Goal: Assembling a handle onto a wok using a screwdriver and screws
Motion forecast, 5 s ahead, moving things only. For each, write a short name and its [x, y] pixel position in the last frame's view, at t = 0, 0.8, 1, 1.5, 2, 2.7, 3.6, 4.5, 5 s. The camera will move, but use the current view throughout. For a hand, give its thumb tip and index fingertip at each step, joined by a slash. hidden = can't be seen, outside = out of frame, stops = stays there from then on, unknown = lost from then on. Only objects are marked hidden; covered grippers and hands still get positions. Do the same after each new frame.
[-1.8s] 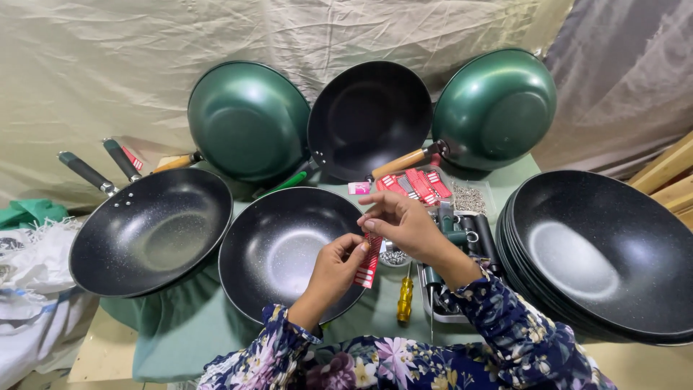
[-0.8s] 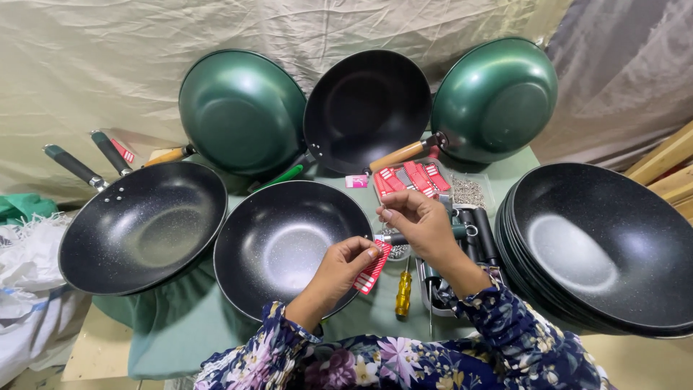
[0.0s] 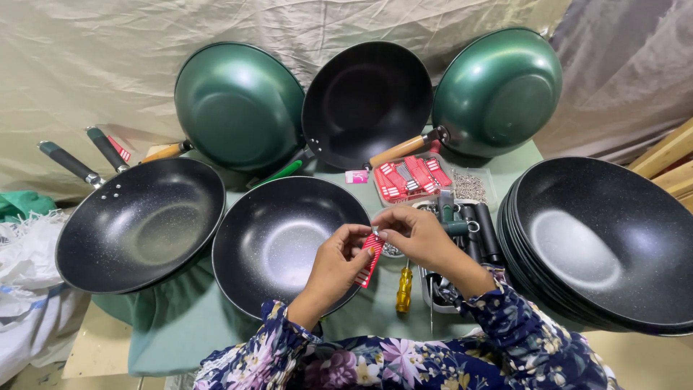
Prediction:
red and white striped hang tag: [369, 260] [367, 261] [366, 263] [366, 270] [366, 271] [363, 273] [349, 222] [362, 257] [369, 258]
small silver ball chain: [375, 231] [374, 233] [374, 234] [370, 238] hidden hidden [358, 231] [359, 235] [365, 236]
left hand: [375, 253]/[373, 233] [372, 252]/[370, 234] [376, 253]/[375, 238] [367, 244]/[370, 245] [371, 244]/[374, 246] [372, 246]/[376, 249] [328, 219]/[336, 226] [352, 231]/[354, 237] [366, 242]/[362, 238]
right hand: [381, 233]/[374, 224] [376, 241]/[369, 232] [375, 243]/[367, 231] [373, 244]/[365, 230] [373, 242]/[365, 239] [373, 245]/[365, 244] [373, 240]/[369, 234] [364, 238]/[359, 231] [367, 234]/[363, 233]

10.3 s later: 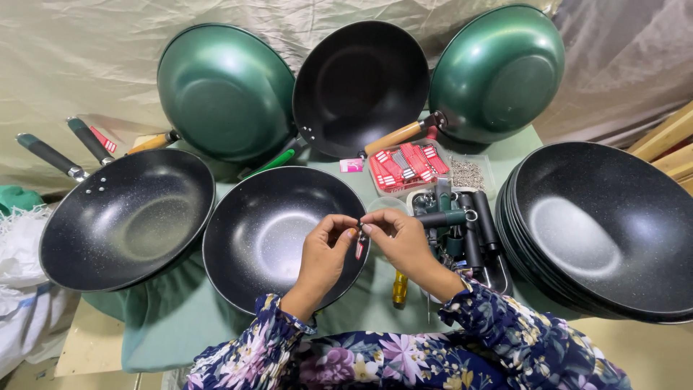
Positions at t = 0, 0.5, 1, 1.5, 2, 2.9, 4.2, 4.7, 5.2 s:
small silver ball chain: [360, 227] [375, 237] [440, 238] [462, 228] [465, 223] hidden [467, 220] stops
left hand: [352, 229]/[357, 224] [368, 237]/[371, 232] [432, 235]/[435, 229] [460, 219]/[462, 212] [464, 212]/[463, 212] [470, 215]/[465, 216] [463, 216]/[461, 214] [461, 216]/[464, 209] [464, 218]/[463, 204]
right hand: [365, 226]/[363, 219] [380, 234]/[377, 227] [449, 235]/[447, 230] [467, 227]/[467, 226] [468, 221]/[463, 219] [461, 230]/[458, 215] [471, 221]/[469, 221] stops

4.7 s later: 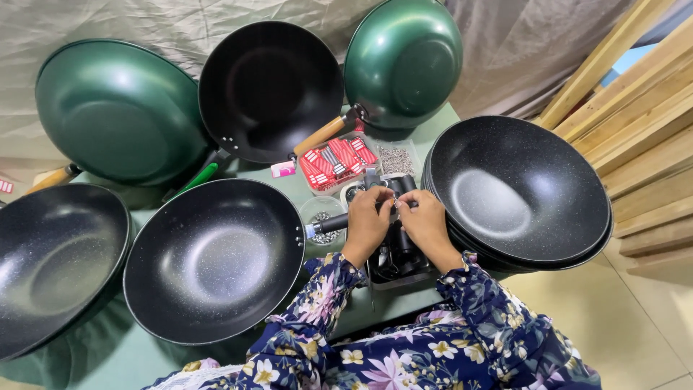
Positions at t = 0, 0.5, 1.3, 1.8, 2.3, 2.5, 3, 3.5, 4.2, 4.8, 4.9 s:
right hand: [401, 203]/[401, 203] [401, 205]/[402, 203] [401, 204]/[400, 201] [401, 204]/[401, 194] [400, 204]/[400, 193] [400, 205]/[400, 193] [400, 203]/[399, 192] [399, 203]/[395, 195] [405, 205]/[400, 190] [403, 203]/[406, 184] [404, 203]/[406, 184]

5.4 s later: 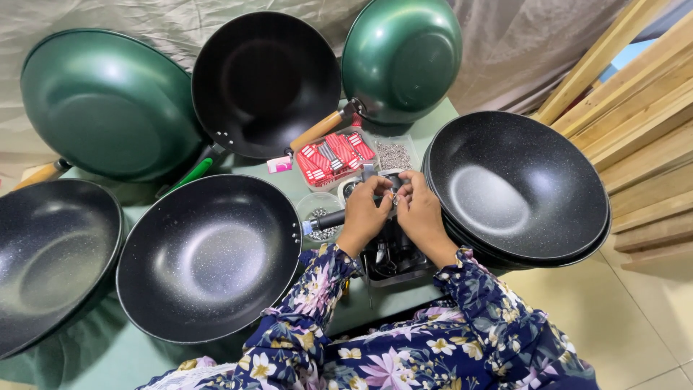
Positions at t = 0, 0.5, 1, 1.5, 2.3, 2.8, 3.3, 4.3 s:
right hand: [401, 198]/[403, 177] [401, 198]/[399, 177] [398, 197]/[393, 178] [403, 196]/[396, 177] [400, 199]/[397, 192] stops

